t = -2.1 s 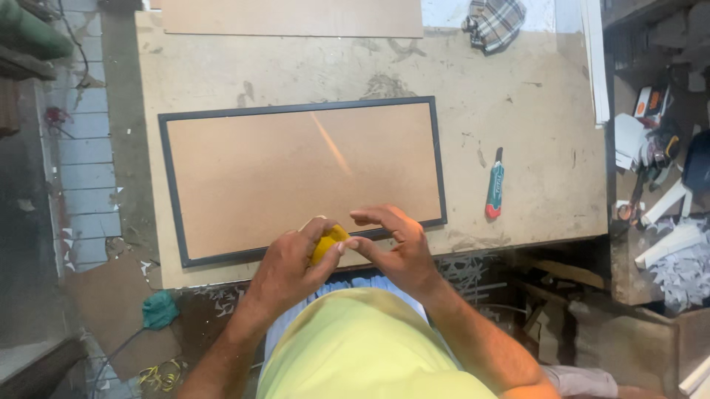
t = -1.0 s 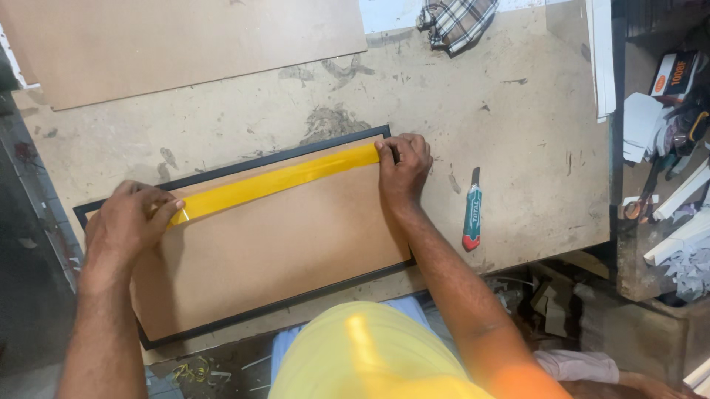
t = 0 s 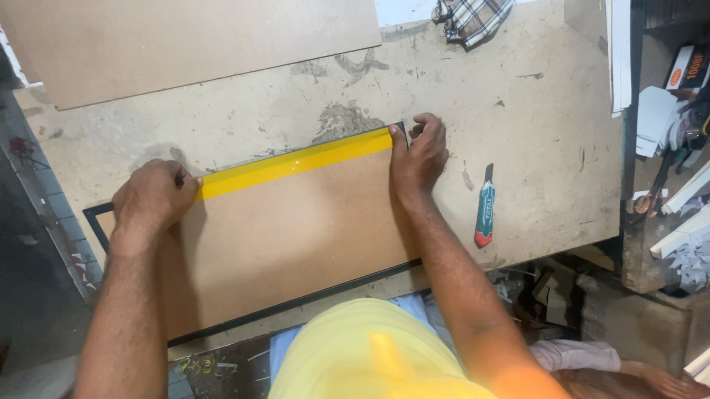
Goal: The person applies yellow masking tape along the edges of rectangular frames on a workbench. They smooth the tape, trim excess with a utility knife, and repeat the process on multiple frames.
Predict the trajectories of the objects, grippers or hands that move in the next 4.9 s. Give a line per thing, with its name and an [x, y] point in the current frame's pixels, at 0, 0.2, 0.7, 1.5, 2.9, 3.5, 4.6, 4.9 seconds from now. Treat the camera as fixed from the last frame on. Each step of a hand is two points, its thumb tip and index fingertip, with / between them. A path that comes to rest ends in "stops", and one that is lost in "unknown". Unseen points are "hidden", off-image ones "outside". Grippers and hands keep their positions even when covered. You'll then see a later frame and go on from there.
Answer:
yellow tape roll: [189, 187] [190, 184] [179, 187] [75, 228] [86, 224] [85, 224] [109, 212] [112, 207]
teal and red utility knife: [485, 208] [485, 208] [485, 208] [485, 208] [485, 208] [503, 187] [115, 252] [121, 264]
left hand: [195, 182]/[183, 183] [192, 181]/[184, 182] [181, 187]/[178, 182] [86, 231]/[99, 218] [104, 216]/[106, 212] [105, 217]/[102, 214] [125, 208]/[120, 209] [125, 205]/[120, 206]
right hand: [389, 134]/[411, 122] [306, 184]/[333, 137] [323, 159]/[375, 123] [338, 153]/[381, 122] [115, 271]/[134, 202] [493, 185]/[526, 181] [126, 236]/[155, 237] [135, 245]/[164, 245]

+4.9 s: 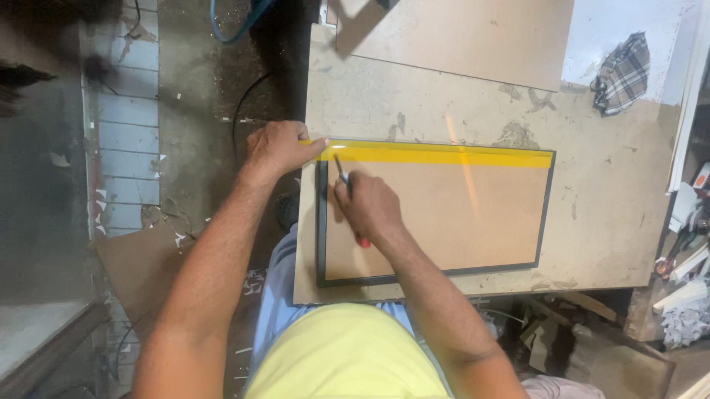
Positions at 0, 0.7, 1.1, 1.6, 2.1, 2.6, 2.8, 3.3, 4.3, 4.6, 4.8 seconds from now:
yellow tape roll: [304, 144] [278, 252] [327, 297] [328, 329] [330, 321] [334, 319] [336, 320] [338, 312] [342, 308] [341, 301] [341, 302]
teal and red utility knife: [348, 188] [368, 204] [392, 281] [392, 281] [392, 281] [392, 281] [392, 281] [392, 281] [348, 296] [373, 294] [358, 278]
left hand: [325, 146]/[302, 146] [291, 240]/[284, 232] [333, 285]/[326, 278] [340, 320]/[323, 301] [332, 308]/[326, 300] [325, 299]/[325, 295] [325, 297]/[325, 293] [326, 288]/[325, 287] [329, 285]/[326, 284] [330, 280]/[329, 282] [331, 278]/[329, 280]
right hand: [336, 180]/[349, 190] [345, 207]/[377, 198] [358, 284]/[357, 254] [342, 197]/[351, 194] [319, 150]/[322, 147] [319, 149]/[325, 147] [321, 147]/[327, 135] [325, 227]/[340, 176] [351, 290]/[357, 278] [374, 291]/[379, 278] [353, 288]/[369, 272]

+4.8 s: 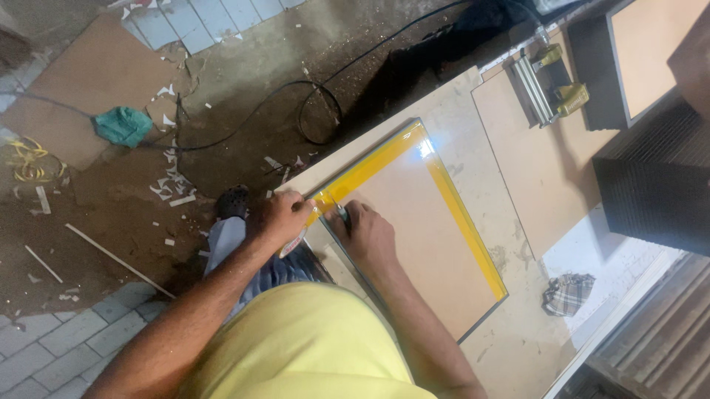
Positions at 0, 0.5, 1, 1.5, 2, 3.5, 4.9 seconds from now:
yellow tape roll: [295, 229] [295, 188] [334, 193] [378, 269] [344, 220] [353, 227] [308, 159]
teal and red utility knife: [343, 214] [340, 189] [397, 184] stops
left hand: [313, 202]/[302, 207] [301, 187]/[297, 183] [344, 198]/[345, 192] [368, 279]/[388, 261] [348, 238]/[342, 221] [356, 240]/[351, 226] [310, 174]/[308, 166]
right hand: [331, 217]/[349, 221] [321, 193]/[342, 193] [359, 219]/[376, 213] [389, 292]/[388, 294] [417, 346]/[418, 347] [391, 323]/[427, 333] [375, 291]/[416, 306]

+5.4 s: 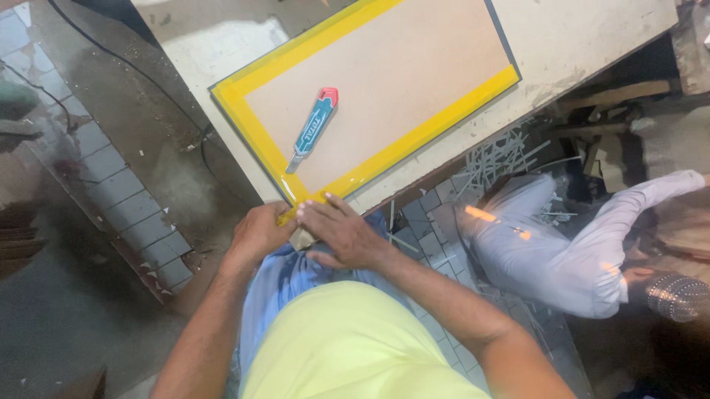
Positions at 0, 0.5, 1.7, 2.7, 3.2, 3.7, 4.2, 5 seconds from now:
yellow tape roll: [284, 218] [289, 214] [300, 217] [383, 212] [432, 185] [496, 130] [533, 122] [505, 152]
teal and red utility knife: [314, 127] [315, 172] [321, 191] [545, 74] [524, 75] [556, 26] stops
black picture frame with brown backing: [368, 84] [368, 84] [368, 84] [403, 75] [365, 98] [402, 112] stops
left hand: [296, 222]/[291, 211] [298, 214]/[293, 212] [302, 208]/[296, 215] [387, 205]/[378, 203] [437, 182]/[426, 177] [507, 121]/[478, 97] [539, 112]/[493, 102] [504, 135]/[499, 140]
right hand: [312, 248]/[300, 204] [315, 181]/[325, 174] [305, 206]/[325, 187] [530, 74]/[538, 68] [510, 85]/[515, 85] [548, 47]/[554, 18] [528, 90]/[529, 83] outside

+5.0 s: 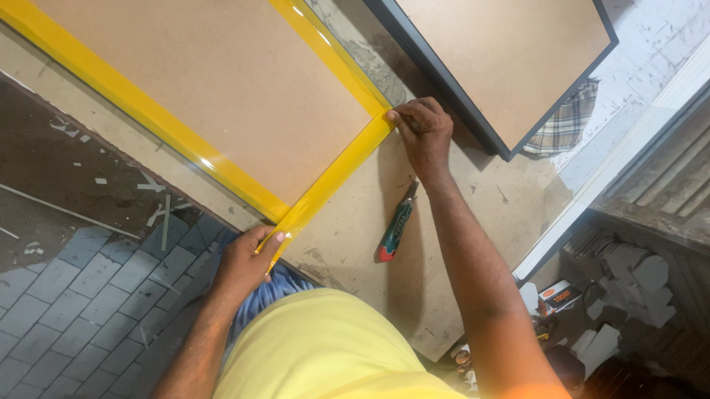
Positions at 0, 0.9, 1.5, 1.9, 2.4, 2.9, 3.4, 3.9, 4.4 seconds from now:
yellow tape roll: [267, 246] [266, 242] [265, 237] [268, 230] [270, 236] [275, 237] [276, 225] [160, 221] outside
teal and red utility knife: [396, 225] [396, 225] [396, 225] [398, 199] [309, 228] [306, 232] [324, 233] [396, 229] [396, 229]
black picture frame with brown backing: [505, 53] [505, 53] [505, 53] [505, 53] [505, 53] [505, 53] [505, 53] [505, 53] outside
left hand: [281, 235]/[281, 235] [283, 226]/[273, 232] [279, 223]/[269, 228] [280, 217]/[273, 224] [278, 215]/[276, 225] [281, 218]/[280, 222] [273, 226]/[274, 225] [165, 205]/[163, 194] outside
right hand: [390, 113]/[393, 112] [340, 161]/[356, 131] [339, 186]/[363, 126] [349, 208]/[384, 183] [304, 234]/[316, 228] [305, 239]/[318, 237] [325, 242]/[333, 237] [426, 207]/[443, 202] [487, 124]/[508, 137]

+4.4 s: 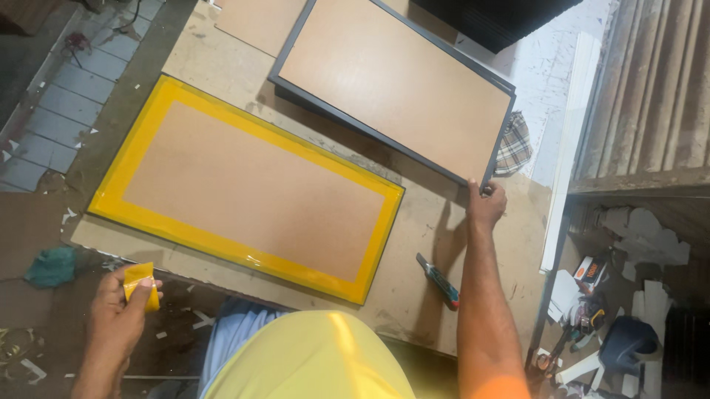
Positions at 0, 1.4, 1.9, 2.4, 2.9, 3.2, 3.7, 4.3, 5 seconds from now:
yellow tape roll: [141, 288] [80, 186] [78, 193] [76, 206] [73, 219] [147, 240] [357, 288] [340, 328] [337, 307]
black picture frame with brown backing: [394, 86] [284, 168] [288, 169] [284, 176] [282, 181] [291, 200] stops
left hand: [149, 281]/[142, 269] [111, 190]/[72, 177] [112, 220]/[94, 195] [108, 230]/[87, 204] [110, 240]/[77, 213] [173, 239]/[142, 229] [368, 285]/[357, 272] [354, 314]/[342, 308] [343, 296]/[340, 301]
right hand: [470, 182]/[488, 185] [383, 268]/[395, 261] [367, 309]/[382, 288] [367, 312]/[378, 296] [371, 309]/[381, 297] [381, 297]/[388, 281] [372, 279]/[372, 262] [406, 189]/[412, 190] [384, 178]/[389, 177]

